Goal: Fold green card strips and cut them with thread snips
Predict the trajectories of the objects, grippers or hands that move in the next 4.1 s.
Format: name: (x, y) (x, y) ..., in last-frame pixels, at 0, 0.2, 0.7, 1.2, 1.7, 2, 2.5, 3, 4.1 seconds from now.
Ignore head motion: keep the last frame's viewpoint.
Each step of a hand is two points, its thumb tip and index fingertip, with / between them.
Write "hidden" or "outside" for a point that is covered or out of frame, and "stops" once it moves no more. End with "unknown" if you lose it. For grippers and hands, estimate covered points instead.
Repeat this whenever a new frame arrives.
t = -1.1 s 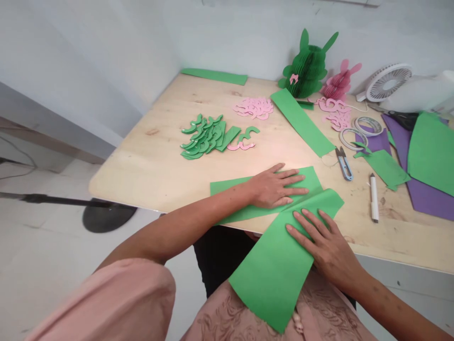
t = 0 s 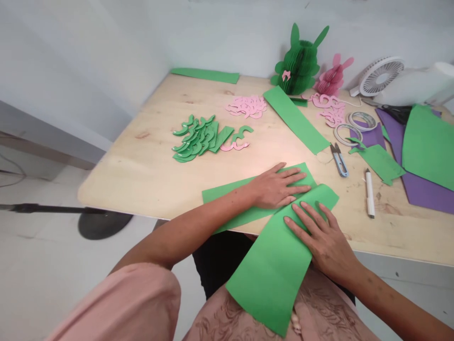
green card strip: (279, 258) (279, 258) (284, 256) (285, 255) (273, 256) (273, 255) (270, 251) (270, 250) (274, 254)
green card strip: (245, 196) (245, 196) (246, 197) (248, 196) (251, 197) (252, 200) (253, 191) (251, 191) (255, 191)
right hand: (305, 236)/(286, 220) (305, 236)/(286, 221) (310, 242)/(290, 226) (309, 237)/(290, 222) (303, 247)/(286, 226) (302, 245)/(287, 226) (302, 243)/(286, 225) (305, 244)/(287, 227) (311, 245)/(295, 227)

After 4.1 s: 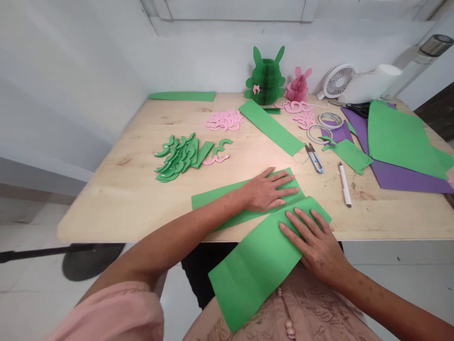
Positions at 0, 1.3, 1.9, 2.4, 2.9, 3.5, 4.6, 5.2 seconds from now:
right hand: (298, 242)/(280, 227) (301, 245)/(283, 230) (304, 240)/(286, 225) (304, 240)/(286, 226) (306, 241)/(288, 228) stops

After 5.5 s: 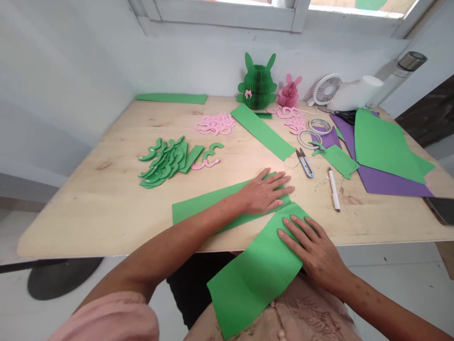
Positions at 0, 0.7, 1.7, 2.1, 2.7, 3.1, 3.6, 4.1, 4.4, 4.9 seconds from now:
green card strip: (261, 268) (263, 266) (263, 264) (264, 264) (263, 264) (264, 264) (265, 265) (270, 266) (272, 263) (289, 255)
green card strip: (227, 205) (227, 205) (227, 208) (227, 207) (226, 207) (225, 207) (226, 208) (229, 208) stops
right hand: (299, 247)/(278, 234) (300, 248)/(280, 236) (300, 245)/(282, 227) (301, 244)/(282, 228) (300, 246)/(282, 229) (300, 247)/(283, 230) (301, 250)/(285, 232) (310, 251)/(295, 231) (316, 243)/(301, 222) (326, 233)/(312, 209)

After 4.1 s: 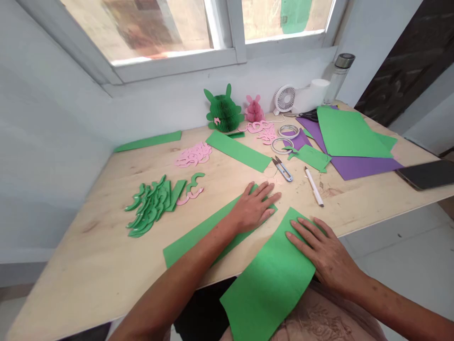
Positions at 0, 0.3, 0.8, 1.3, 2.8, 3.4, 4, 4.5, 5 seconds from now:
green card strip: (271, 279) (272, 276) (284, 264) (244, 278) (227, 222) (229, 222) (227, 221) (228, 226) (238, 240)
left hand: (274, 212)/(281, 196) (268, 199)/(274, 186) (270, 256)/(272, 225) (218, 284)/(217, 234) (203, 256)/(213, 242) (205, 259)/(212, 244) (205, 255)/(210, 246) (203, 268)/(208, 259) (188, 306)/(201, 291)
right hand: (307, 252)/(287, 236) (310, 242)/(291, 226) (316, 230)/(296, 210) (290, 230)/(271, 216) (264, 213)/(249, 197) (249, 168)/(249, 159) (244, 185)/(238, 177) (231, 244)/(221, 244) (245, 253)/(235, 253)

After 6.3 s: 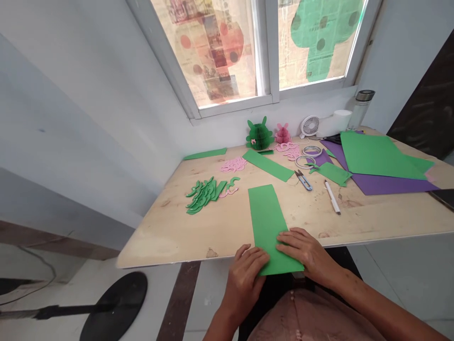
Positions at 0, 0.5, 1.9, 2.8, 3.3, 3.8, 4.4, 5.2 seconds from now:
green card strip: (271, 228) (268, 221) (266, 215) (270, 220) (271, 218) (275, 227) (276, 225) (266, 223)
left hand: (261, 269)/(272, 261) (258, 259)/(264, 257) (260, 249)/(264, 252) (264, 249)/(274, 244) (260, 233)/(270, 234) (266, 243)/(275, 240) (268, 238)/(277, 234) (261, 235)/(270, 228)
right hand: (293, 255)/(276, 251) (295, 246)/(280, 241) (289, 244)/(284, 245) (301, 253)/(292, 249) (313, 243)/(306, 234) (321, 237)/(312, 228) (320, 237)/(306, 222) (311, 222)/(295, 218)

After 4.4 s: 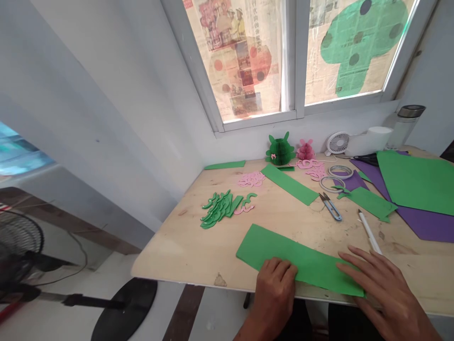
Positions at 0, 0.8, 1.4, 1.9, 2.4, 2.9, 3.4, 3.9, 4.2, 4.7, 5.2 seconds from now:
green card strip: (298, 261) (285, 256) (284, 252) (286, 253) (290, 255) (288, 253) (283, 237) stops
left hand: (288, 277)/(299, 274) (279, 271)/(290, 264) (298, 281)/(294, 262) (234, 226)/(237, 226) (249, 255)/(253, 236) (252, 272)/(253, 241) (249, 258)/(252, 238) (248, 254)/(250, 238) stops
right hand: (359, 292)/(339, 268) (345, 268)/(324, 258) (325, 285)/(300, 261) (303, 285)/(291, 269) (304, 281)/(292, 266) (301, 276)/(292, 263) (296, 254)/(289, 245) (282, 255)/(274, 243) (282, 255)/(274, 243) (282, 255)/(275, 242) (263, 261)/(257, 248)

